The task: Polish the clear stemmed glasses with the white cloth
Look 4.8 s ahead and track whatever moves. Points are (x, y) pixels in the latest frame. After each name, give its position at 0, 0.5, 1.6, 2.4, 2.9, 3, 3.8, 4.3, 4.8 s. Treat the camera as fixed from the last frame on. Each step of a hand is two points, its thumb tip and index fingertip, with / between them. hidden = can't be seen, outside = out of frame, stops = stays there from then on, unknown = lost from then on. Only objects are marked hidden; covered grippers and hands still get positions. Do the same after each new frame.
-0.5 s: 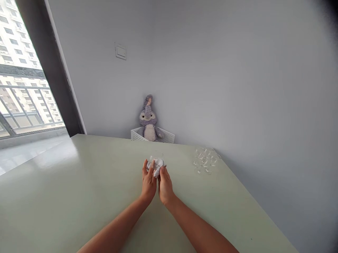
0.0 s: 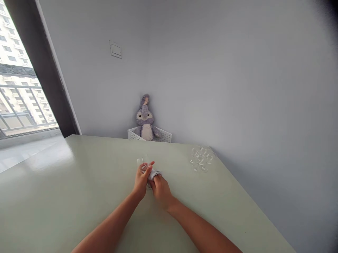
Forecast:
white cloth: (154, 176) (152, 201) (156, 203) (155, 201) (160, 198) (164, 198) (172, 185) (168, 162) (137, 152)
clear stemmed glass: (143, 167) (135, 160) (207, 169) (205, 167) stops
left hand: (151, 166)/(149, 164) (145, 161)/(138, 156) (164, 180)/(166, 178) (160, 184)/(160, 176) (160, 178)/(165, 168) (162, 172)/(166, 164) (181, 192)/(178, 178) (174, 166)/(172, 158) (143, 153)/(140, 148)
right hand: (152, 180)/(148, 179) (159, 184)/(154, 181) (204, 173)/(203, 174) (187, 189)/(185, 187) (173, 192)/(172, 192) (177, 178)/(173, 178) (186, 183)/(183, 182) (186, 183)/(184, 185) (186, 185)/(184, 187)

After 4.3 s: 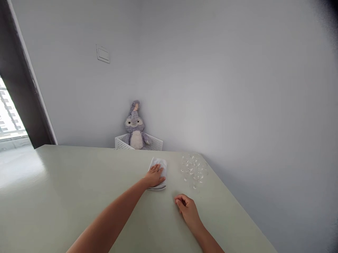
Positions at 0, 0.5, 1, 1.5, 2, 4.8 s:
white cloth: (157, 174) (123, 164) (71, 177) (108, 187) (109, 251) (227, 242)
left hand: (164, 178)/(163, 169) (131, 165)/(127, 159) (87, 173)/(78, 170) (120, 186)/(114, 178) outside/(125, 229) (93, 202)/(87, 193)
right hand: (177, 199)/(174, 201) (177, 201)/(175, 203) (177, 203)/(175, 204) (177, 204)/(174, 205) (177, 205)/(174, 205) (218, 224)/(219, 226)

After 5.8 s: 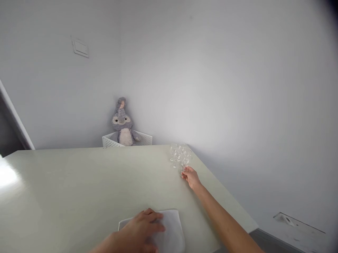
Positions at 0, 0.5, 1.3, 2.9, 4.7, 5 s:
clear stemmed glass: (184, 164) (169, 173) (157, 174) (81, 177) stops
clear stemmed glass: (174, 157) (174, 157) (164, 161) (88, 166) stops
clear stemmed glass: hidden hidden (174, 154) (174, 156) (102, 163) (102, 163)
left hand: outside/(166, 231) (149, 214)/(154, 215) (158, 182)/(158, 181) (77, 186)/(70, 181) (78, 188)/(77, 180) (76, 187)/(75, 180)
right hand: (183, 171)/(185, 168) (173, 177)/(172, 172) (160, 166)/(161, 163) (170, 164)/(172, 162) (170, 170)/(172, 170) (183, 162)/(186, 161)

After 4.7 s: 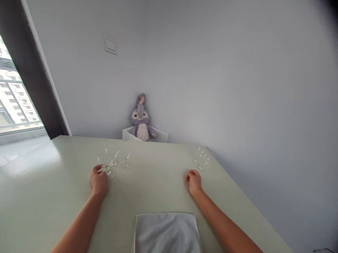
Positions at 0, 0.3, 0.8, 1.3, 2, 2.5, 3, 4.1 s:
clear stemmed glass: (200, 159) (201, 159) (167, 166) (124, 165) (117, 162) (114, 169) stops
clear stemmed glass: (206, 156) (206, 156) (206, 156) (206, 156) (206, 156) (206, 156) (195, 154) (129, 158)
right hand: (188, 172)/(189, 171) (202, 165)/(205, 165) (162, 171)/(163, 169) (121, 175)/(122, 172) (118, 171)/(117, 167) (181, 161)/(183, 159) (191, 156)/(194, 155) (131, 164)/(131, 160)

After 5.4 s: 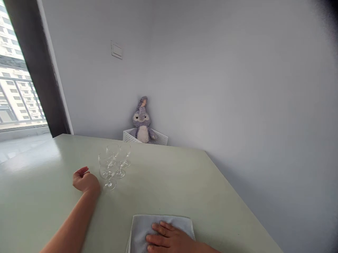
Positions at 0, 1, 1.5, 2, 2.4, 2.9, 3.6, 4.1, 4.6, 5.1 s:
white cloth: (161, 235) (187, 155) (208, 169) (174, 183) (186, 212) (231, 210) (204, 209) (183, 216) (173, 205) (164, 194)
clear stemmed glass: (108, 174) (108, 174) (108, 174) (108, 174) (108, 174) (108, 174) (107, 178) (110, 178) (143, 179) (159, 176)
right hand: outside/(147, 250) (182, 154)/(182, 151) (203, 165)/(204, 161) (165, 185)/(163, 176) (178, 218)/(172, 204) (227, 204)/(222, 196) (194, 206)/(190, 197) (176, 206)/(170, 207) unknown

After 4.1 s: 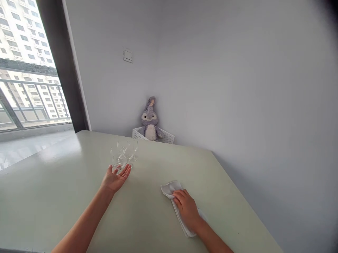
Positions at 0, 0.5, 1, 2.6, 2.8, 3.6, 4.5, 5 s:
white cloth: (181, 206) (173, 195) (165, 185) (166, 192) (169, 192) (175, 190) (169, 195) (166, 196)
clear stemmed glass: (120, 166) (145, 168) (159, 169) (165, 174) (165, 173) (167, 173) (166, 174) (165, 176)
left hand: (112, 166)/(119, 166) (139, 165)/(139, 168) (161, 165)/(160, 165) (165, 170)/(168, 169) stops

